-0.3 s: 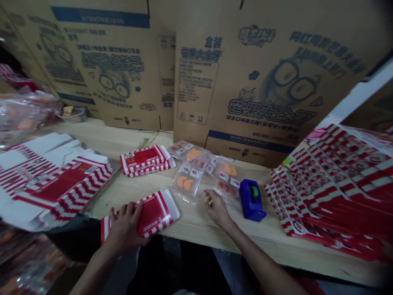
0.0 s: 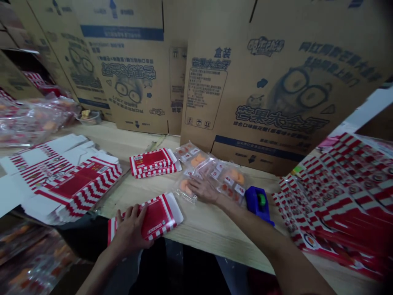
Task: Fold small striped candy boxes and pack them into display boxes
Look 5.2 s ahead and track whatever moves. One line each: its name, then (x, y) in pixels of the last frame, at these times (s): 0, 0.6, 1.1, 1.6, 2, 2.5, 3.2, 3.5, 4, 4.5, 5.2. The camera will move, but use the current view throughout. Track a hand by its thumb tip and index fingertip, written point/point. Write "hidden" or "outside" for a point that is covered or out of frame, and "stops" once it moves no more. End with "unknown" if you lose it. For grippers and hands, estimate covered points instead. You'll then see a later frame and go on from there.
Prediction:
small red striped candy box: (146, 220) (149, 220) (162, 224) (179, 231) (213, 293) outside outside outside outside outside outside
clear candy packet: (193, 181) (203, 212) (204, 220) hidden hidden hidden hidden hidden hidden hidden hidden
left hand: (149, 236)/(147, 205) (153, 235)/(150, 203) (162, 249)/(167, 207) (183, 248)/(180, 210) (188, 243)/(174, 215) (196, 249)/(193, 250) (199, 246)/(197, 249) (202, 245)/(198, 250) (203, 253)/(206, 252) (204, 250)/(202, 243) (205, 237)/(197, 229)
right hand: (194, 188)/(187, 189) (196, 191)/(192, 179) (191, 209)/(185, 208) (201, 228)/(208, 213) (214, 233)/(223, 227) (221, 246)/(223, 252) (220, 249)/(219, 245) (223, 245)/(227, 251) (227, 258)/(223, 261) (268, 215)/(266, 217) (272, 234)/(264, 239)

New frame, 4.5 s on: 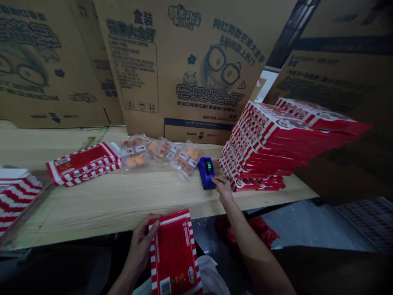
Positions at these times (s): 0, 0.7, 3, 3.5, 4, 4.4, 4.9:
small red striped candy box: (174, 255) (167, 249) (244, 99) stops
small red striped candy box: (84, 161) (84, 161) (86, 156) (71, 179) (117, 207) (122, 212) (133, 215)
clear candy packet: (186, 160) (186, 160) (186, 160) (182, 157) (179, 155) (180, 186) (176, 193)
left hand: (161, 222)/(161, 218) (160, 212)/(154, 209) (93, 170)/(83, 150) (76, 189)/(61, 169) (122, 224)/(116, 196) (128, 230)/(121, 198) (138, 234)/(134, 201)
right hand: (212, 175)/(212, 178) (215, 188)/(212, 193) unknown

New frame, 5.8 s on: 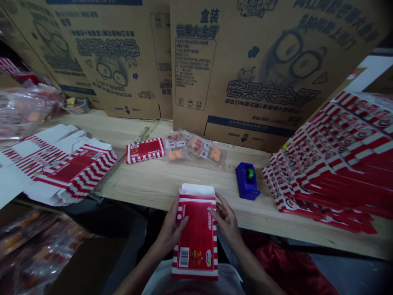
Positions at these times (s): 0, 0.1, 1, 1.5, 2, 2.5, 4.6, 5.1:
small red striped candy box: (196, 234) (194, 236) (188, 253) (188, 249) (193, 246) (193, 247) hidden hidden
small red striped candy box: (146, 150) (146, 150) (146, 150) (146, 150) (146, 150) (146, 150) hidden (134, 179)
left hand: (185, 215)/(180, 195) (187, 220)/(183, 198) (180, 212)/(180, 214) (181, 214)/(182, 214) stops
right hand: (211, 209)/(213, 195) (212, 214)/(212, 200) (200, 214)/(200, 212) (201, 214)/(200, 214) (255, 187)/(255, 188) (256, 196)/(252, 198) unknown

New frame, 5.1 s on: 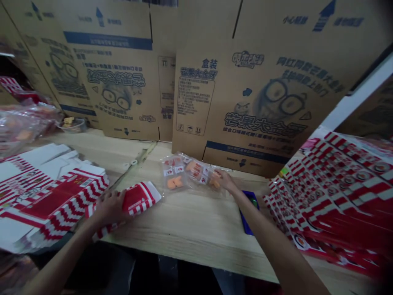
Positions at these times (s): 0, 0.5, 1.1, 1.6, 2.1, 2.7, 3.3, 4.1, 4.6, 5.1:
small red striped candy box: (124, 208) (147, 233) (127, 243) (130, 250) (134, 252) (148, 246) (156, 244) (192, 275) outside outside
clear candy packet: (204, 175) (203, 179) (206, 201) (197, 214) (201, 215) (206, 216) (198, 224) hidden hidden hidden
left hand: (131, 214)/(125, 193) (149, 252)/(148, 216) (127, 263)/(131, 222) (126, 280)/(135, 230) (129, 284)/(138, 230) (151, 271)/(145, 227) (161, 270)/(157, 226) (185, 264)/(170, 231) (186, 276)/(182, 260) (180, 267)/(178, 267)
right hand: (215, 176)/(213, 173) (208, 173)/(211, 180) (208, 200)/(206, 188) (214, 212)/(217, 221) unknown

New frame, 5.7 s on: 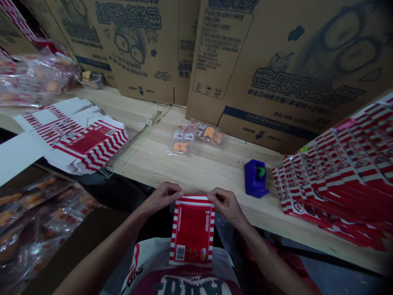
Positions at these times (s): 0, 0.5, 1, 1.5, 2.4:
small red striped candy box: (193, 229) (194, 234) (198, 227) (198, 232) (202, 245)
left hand: (185, 196)/(183, 201) (194, 199)/(191, 200) (196, 197)/(192, 198) (197, 197)/(194, 198) (207, 213)/(204, 213)
right hand: (207, 197)/(207, 200) (233, 200)/(233, 194) (264, 184)/(262, 186) unknown

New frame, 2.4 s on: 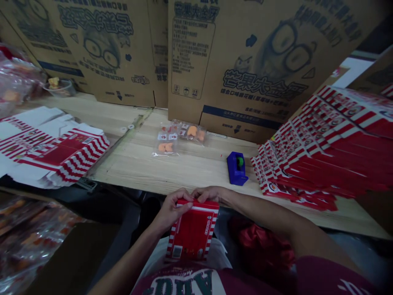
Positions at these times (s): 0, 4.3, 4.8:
small red striped candy box: (192, 232) hidden outside
red and white striped display box: (61, 153) outside (159, 176)

